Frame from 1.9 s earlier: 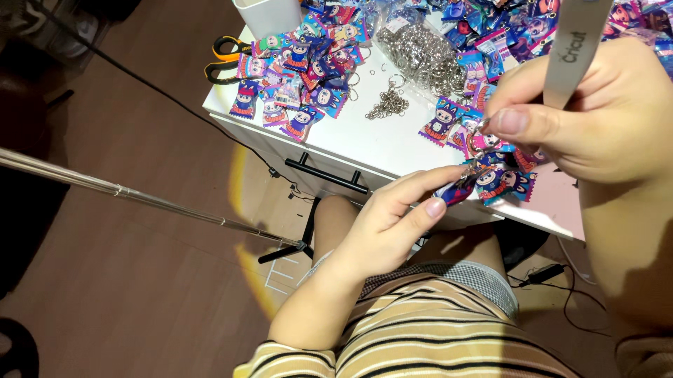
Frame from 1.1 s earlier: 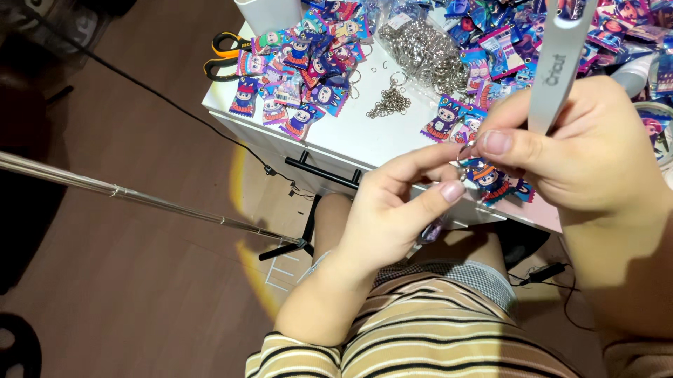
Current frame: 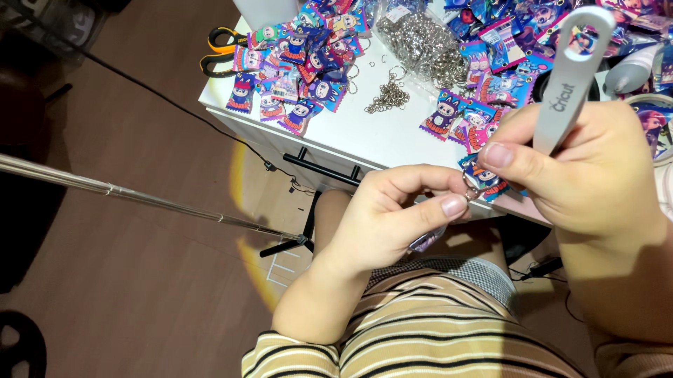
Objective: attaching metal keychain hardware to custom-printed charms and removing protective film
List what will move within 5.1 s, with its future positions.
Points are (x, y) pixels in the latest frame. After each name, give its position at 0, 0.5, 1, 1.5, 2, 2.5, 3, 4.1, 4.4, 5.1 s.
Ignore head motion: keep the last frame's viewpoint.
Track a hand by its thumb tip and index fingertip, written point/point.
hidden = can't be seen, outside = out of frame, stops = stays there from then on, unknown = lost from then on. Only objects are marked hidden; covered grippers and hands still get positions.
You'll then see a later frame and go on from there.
gray Cricut tweezers: (562, 99) (580, 73) (557, 215) (558, 222) (566, 235) (568, 227) (556, 216) (502, 164) (545, 122) (580, 82)
blue and purple candy-wrapper charm with chain: (426, 238) (430, 228) (434, 218) (437, 222) (439, 226) (442, 230) hidden (416, 229) (418, 211) (414, 160)
silver split key ring: (478, 176) (456, 175) (442, 167) (446, 175) (454, 186) (452, 186) (453, 192) (439, 190) (437, 151) (465, 124)
left hand: (459, 204)/(465, 196) (453, 198)/(455, 186) (441, 188)/(442, 175) (448, 194)/(448, 183) (454, 204)/(457, 193) (452, 204)/(455, 191) (457, 208)/(459, 199) (441, 201)/(450, 197) (412, 166)/(446, 163) (426, 175)/(416, 143)
right hand: (485, 148)/(491, 150) (511, 128)/(484, 149) (472, 219)/(488, 189) (465, 194)/(484, 191) (479, 209)/(487, 206) (474, 211)/(489, 197) (494, 221)/(492, 206) (435, 181)/(488, 172) (445, 142)/(489, 151) (473, 103)/(515, 114)

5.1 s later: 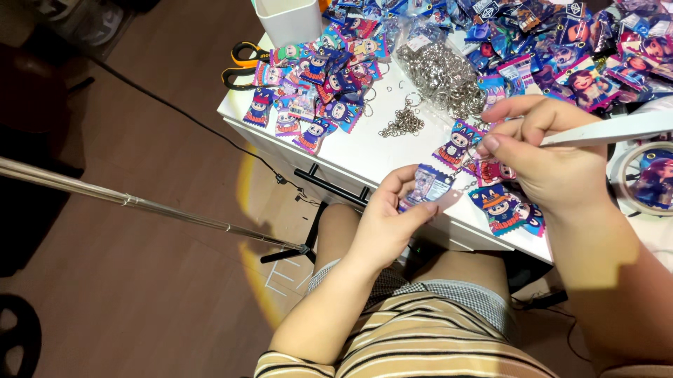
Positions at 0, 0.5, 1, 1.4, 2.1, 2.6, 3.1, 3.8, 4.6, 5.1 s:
gray Cricut tweezers: (599, 131) (607, 136) (599, 144) (588, 140) (600, 100) (591, 99) (605, 70) (613, 65) (583, 149) hidden
blue and purple candy-wrapper charm with chain: (426, 189) (426, 179) (447, 184) (465, 204) (367, 151) (346, 74) (322, 26) hidden hidden hidden
silver split key ring: (480, 160) (487, 159) (465, 163) (448, 166) (361, 100) (330, 13) hidden hidden hidden hidden
left hand: (437, 205)/(429, 172) (437, 187)/(424, 165) (457, 202)/(432, 147) (453, 174)/(465, 186) (351, 95)/(382, 85) (329, 1)/outside (301, 14)/(320, 9) (296, 61)/(299, 54) (441, 156)/(442, 145) (507, 180)/(511, 155)
right hand: (490, 139)/(531, 155) (504, 154)/(543, 159) (495, 169)/(533, 173) (476, 169)/(509, 176) (505, 133)/(509, 154) (498, 134)/(505, 154) (566, 109)/(520, 144) (595, 95)/(589, 85) (572, 160)/(600, 151) (527, 124)/(519, 118)

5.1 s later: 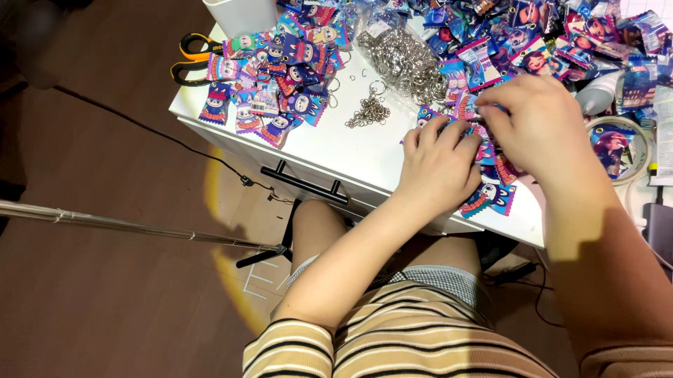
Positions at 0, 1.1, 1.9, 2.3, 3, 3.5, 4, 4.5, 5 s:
small silver jump ring: hidden (452, 79) (435, 105) (448, 107) (445, 106) (444, 104) (443, 105) stops
left hand: (473, 165)/(475, 139) (373, 123)/(367, 101) (354, 124)/(364, 111) (378, 93)/(378, 97) (376, 84)/(376, 85) (360, 88)/(365, 81) (364, 85)/(366, 88) (422, 111)/(427, 101) (431, 108)/(433, 104)
right hand: (487, 107)/(480, 102) (462, 80)/(460, 79) (447, 109)/(447, 91) (453, 113)/(460, 92) (449, 107)/(457, 75) (449, 106)/(458, 81) (448, 107)/(458, 82) (442, 116)/(455, 86) (446, 114)/(461, 84)

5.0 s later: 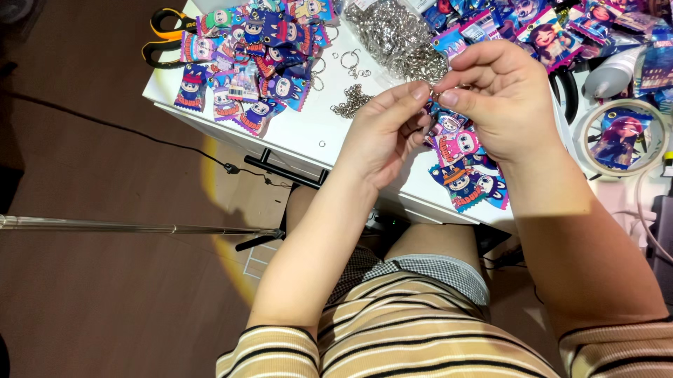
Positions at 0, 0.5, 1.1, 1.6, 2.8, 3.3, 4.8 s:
short silver chain: (430, 103) (435, 107) (434, 106) (429, 109) (424, 132) (421, 128) (553, 51)
small silver jump ring: (435, 93) (439, 92) (437, 93) (432, 97) (435, 101) (435, 105) (558, 19)
light blue and pink candy-wrapper charm: (446, 124) (446, 124) (446, 124) hidden hidden hidden (460, 116)
left hand: (424, 92)/(427, 87) (428, 94)/(428, 90) (427, 98)/(427, 90) (424, 92)/(423, 87) (431, 104)/(429, 109) (428, 104)/(430, 104) (482, 161)/(464, 114)
right hand: (440, 99)/(458, 63) (446, 99)/(464, 61) (444, 101)/(465, 64) (437, 103)/(458, 76) (452, 105)/(442, 98) (446, 103)/(440, 103) (561, 27)/(557, 22)

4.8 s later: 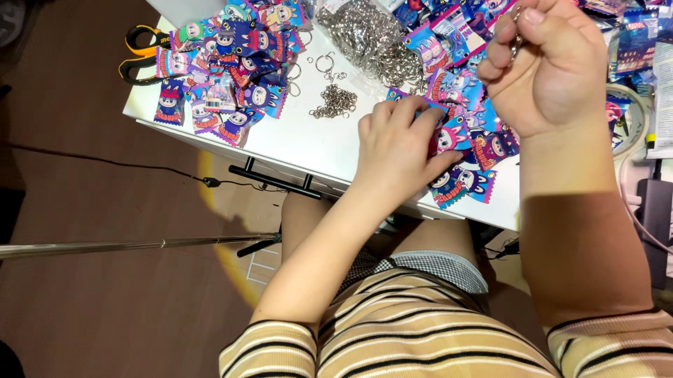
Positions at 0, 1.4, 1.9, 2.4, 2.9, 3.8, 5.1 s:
small silver jump ring: (517, 12) (397, 127) hidden hidden hidden (396, 138) hidden
light blue and pink candy-wrapper charm: (434, 113) (384, 138) (387, 133) (393, 126) (394, 147) (383, 160) (383, 143)
left hand: (460, 157)/(439, 111) (384, 140)/(375, 142) (384, 141)/(380, 140) (387, 147)/(394, 134) (398, 171)/(398, 150) (390, 147)/(395, 139) (370, 128)/(372, 119)
right hand: (521, 20)/(516, 15) (402, 127)/(405, 121) (406, 126)/(409, 118) (415, 117)/(402, 113) (419, 124)/(411, 120) (402, 136)/(398, 135) (360, 159)/(390, 131)

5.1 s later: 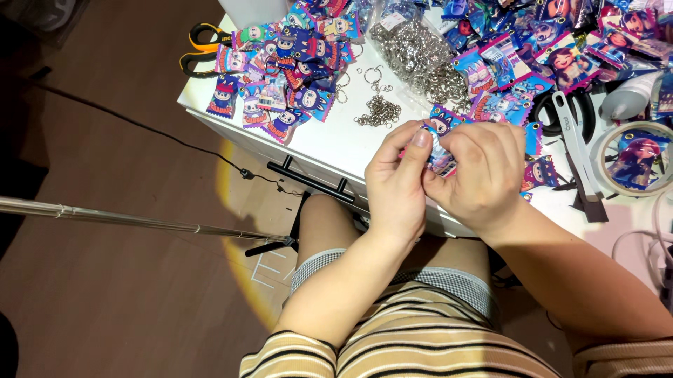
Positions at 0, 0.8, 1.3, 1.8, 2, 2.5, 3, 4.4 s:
gray Cricut tweezers: (572, 141) (572, 141) (572, 141) (572, 141) (572, 141) (572, 141) (631, 107) (517, 264)
small silver jump ring: hidden hidden (448, 179) (441, 176) (423, 167) (415, 170) (412, 177) (435, 223)
light blue and pink candy-wrapper charm: (437, 152) (430, 173) (424, 200) (420, 188) (401, 179) (394, 182) (391, 187) (406, 227)
left hand: (423, 137)/(426, 129) (430, 152)/(432, 143) (443, 187)/(448, 184) (436, 187)/(438, 181) (420, 174)/(420, 169) (413, 176)/(408, 169) (410, 182)/(404, 176) (430, 233)/(429, 229)
right hand: (416, 164)/(445, 141) (458, 146)/(459, 130) (459, 176)/(451, 178) (451, 174)/(439, 167) (497, 142)/(496, 120) (575, 173)/(599, 166) (594, 150)/(607, 154) (447, 220)/(435, 212)

